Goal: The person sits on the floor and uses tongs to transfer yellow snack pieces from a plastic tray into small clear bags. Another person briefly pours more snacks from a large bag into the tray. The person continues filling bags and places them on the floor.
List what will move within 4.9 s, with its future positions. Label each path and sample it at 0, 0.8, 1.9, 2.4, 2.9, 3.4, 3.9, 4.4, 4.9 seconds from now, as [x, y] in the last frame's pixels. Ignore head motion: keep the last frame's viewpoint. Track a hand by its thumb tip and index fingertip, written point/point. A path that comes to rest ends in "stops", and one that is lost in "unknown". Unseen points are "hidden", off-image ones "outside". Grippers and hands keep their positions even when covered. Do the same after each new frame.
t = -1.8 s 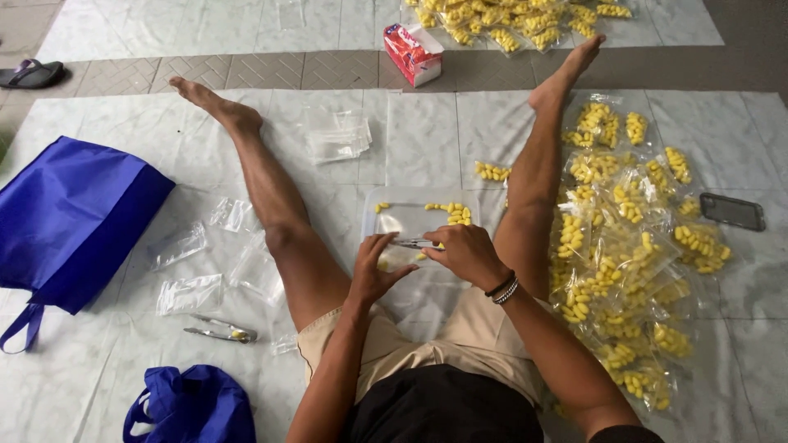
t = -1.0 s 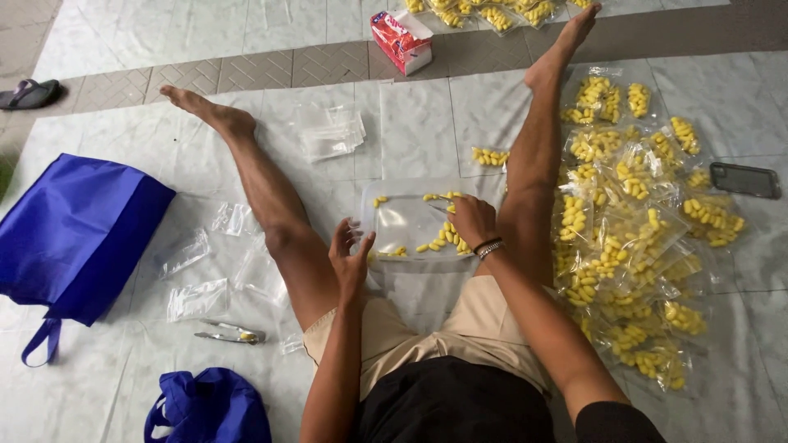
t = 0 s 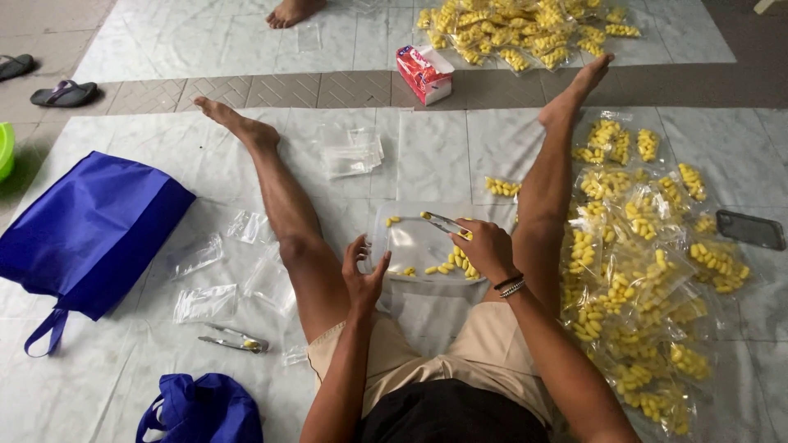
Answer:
metal tongs with yellow grip: [448, 225] [416, 245] [415, 228] [422, 243] [475, 238] [466, 253] [455, 238] [417, 241] [456, 252]
right hand: [452, 235]/[457, 224] [421, 256]/[421, 237] [417, 234]/[426, 232] [431, 249]/[428, 234] [474, 247]/[492, 243] [464, 258]/[476, 258] [452, 245]/[465, 244] [421, 247]/[425, 239] [457, 261]/[463, 247]

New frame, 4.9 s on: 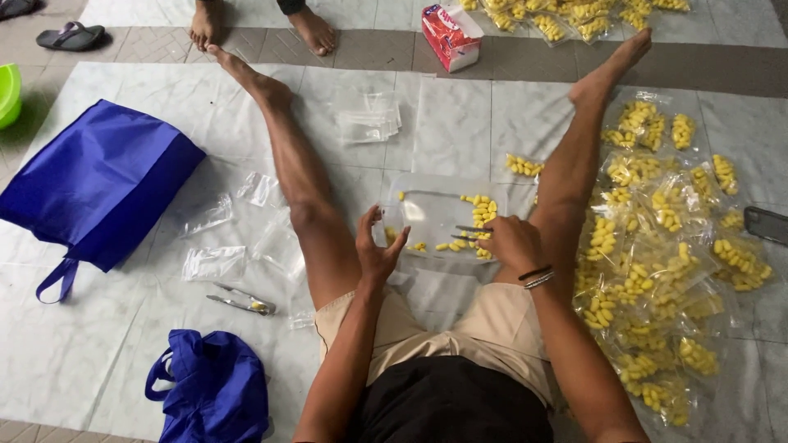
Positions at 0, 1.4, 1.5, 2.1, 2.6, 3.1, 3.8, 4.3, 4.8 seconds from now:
metal tongs with yellow grip: [475, 234] [460, 220] [473, 212] [496, 237] [483, 233] [452, 233] [477, 241] [475, 233] [449, 223]
left hand: [407, 229]/[376, 206] [418, 238]/[391, 208] [417, 238]/[389, 207] [415, 235]/[385, 209] [415, 235]/[384, 209] [422, 242]/[393, 210] [417, 235]/[389, 209] [416, 236]/[388, 210] [423, 244]/[394, 211]
right hand: [476, 243]/[483, 230] [460, 232]/[466, 218] [473, 225]/[480, 207] [495, 245]/[498, 246] [485, 242]/[497, 238] [459, 244]/[462, 228] [474, 243]/[491, 241] [477, 240]/[490, 238] [456, 235]/[460, 225]

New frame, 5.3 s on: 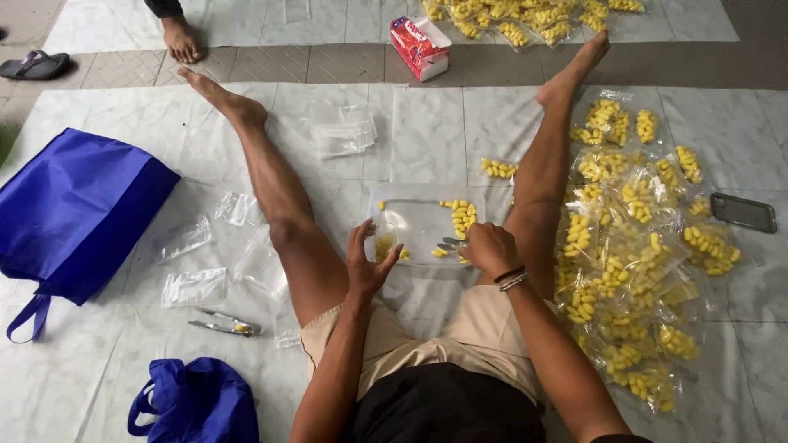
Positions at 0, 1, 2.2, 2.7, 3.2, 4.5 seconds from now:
metal tongs with yellow grip: [456, 245] [427, 234] [451, 231] [428, 231] [465, 239] [425, 232]
right hand: [458, 253]/[467, 242] [435, 245]/[437, 230] [450, 235]/[459, 242] [435, 242]/[438, 233] [467, 248]/[481, 243] [430, 244]/[435, 232]

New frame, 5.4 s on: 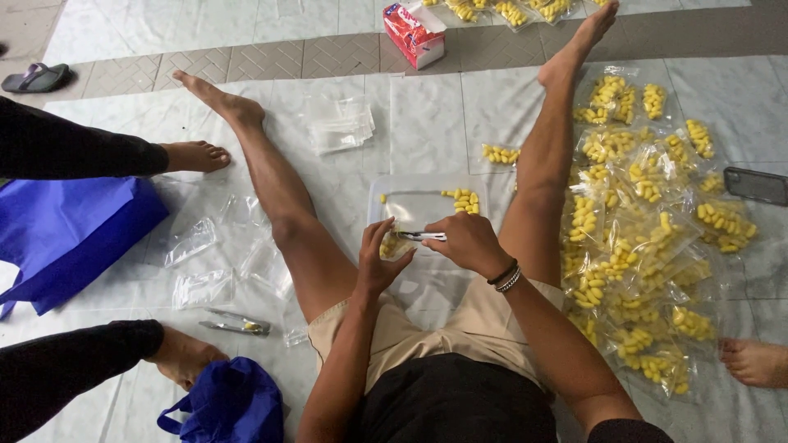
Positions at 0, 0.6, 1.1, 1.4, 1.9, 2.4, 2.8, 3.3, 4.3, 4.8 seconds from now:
metal tongs with yellow grip: [421, 236] [423, 235] [426, 235] [427, 235] [437, 213] [431, 241] [427, 237] [426, 221] [490, 203] [518, 209]
small clear bag of yellow snacks: [393, 244] [396, 245] [395, 247] [395, 247] [367, 240] [368, 238] [369, 238] [377, 242] [383, 258] [393, 255]
left hand: [413, 251]/[393, 218] [414, 251]/[394, 219] [417, 252]/[396, 218] [418, 253]/[396, 219] [385, 234]/[355, 211] [383, 231]/[356, 214] [385, 231]/[360, 214] [401, 240]/[373, 213] [394, 245]/[366, 230] [390, 244]/[380, 254]
right hand: [429, 243]/[424, 231] [432, 240]/[430, 230] [436, 241]/[431, 230] [437, 240]/[432, 229] [445, 226]/[446, 210] [439, 247]/[436, 235] [437, 243]/[437, 235] [434, 230]/[432, 212] [489, 214]/[497, 208] [520, 215]/[515, 218]

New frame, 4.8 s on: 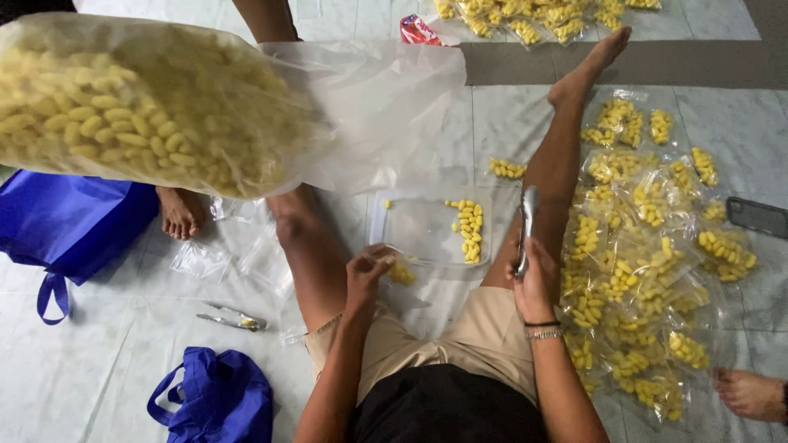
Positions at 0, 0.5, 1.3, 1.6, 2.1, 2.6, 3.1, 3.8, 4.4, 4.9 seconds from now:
metal tongs with yellow grip: [526, 231] [466, 266] [463, 270] [465, 269] [460, 272] [465, 271] [468, 269] [466, 271] [470, 269] [693, 269]
small clear bag of yellow snacks: [398, 269] [429, 294] [433, 301] [428, 300] [434, 301] [434, 293] [436, 289] [435, 288] [438, 290] [605, 288]
left hand: [395, 258]/[385, 267] [426, 267]/[435, 272] [436, 278]/[433, 280] [432, 277]/[430, 277] [436, 281]/[435, 283] [429, 276]/[424, 279] [424, 275]/[420, 276] [427, 278]/[423, 275] [428, 276]/[423, 270] [288, 277]/[260, 270]
right hand: [528, 238]/[522, 240] [437, 270]/[441, 267] [437, 277]/[441, 275] [439, 280]/[441, 276] [442, 276]/[441, 278] [444, 276]/[446, 276] [444, 274]/[446, 275] [444, 273]/[446, 274] [452, 280]/[456, 277] [647, 266]/[656, 267]

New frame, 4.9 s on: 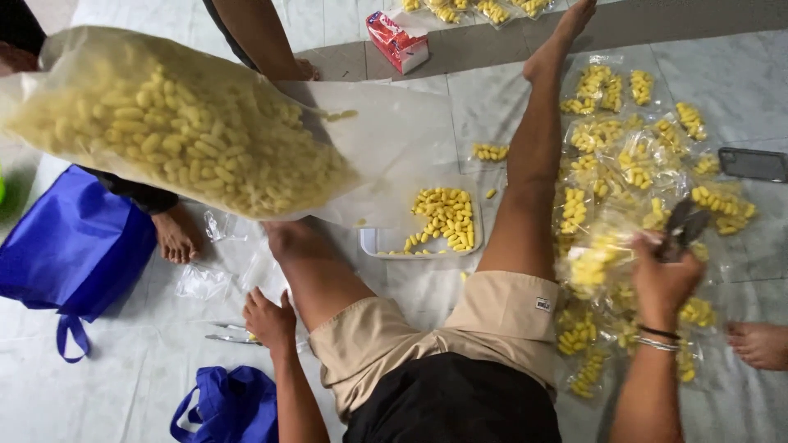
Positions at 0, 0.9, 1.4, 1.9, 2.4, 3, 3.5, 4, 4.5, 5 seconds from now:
metal tongs with yellow grip: [681, 231] [688, 228] [500, 241] [450, 266] [456, 266] [458, 266] [455, 269] [452, 267] [451, 265] [454, 254]
small clear bag of yellow snacks: [595, 262] [574, 291] stops
small empty clear bag: [293, 345] [276, 335] [317, 287] [397, 273] [404, 271] [418, 281] [418, 279] [420, 281] [422, 287] [417, 279]
left hand: [284, 293]/[255, 289] [252, 311]/[252, 310] [283, 272]/[285, 267] [358, 254]/[363, 256] [364, 258]/[369, 263] [434, 312]/[412, 237] [435, 301]/[416, 252] [434, 304]/[422, 258] [438, 309]/[428, 262] [434, 299]/[418, 255]
right hand: [635, 235]/[645, 234] [666, 229]/[658, 231] [475, 249]/[476, 253] [423, 265]/[424, 264] [431, 267]/[431, 265] [434, 269]/[435, 269] [428, 271]/[428, 269] [429, 277]/[428, 268] [425, 284]/[427, 269] [442, 269]/[451, 264]

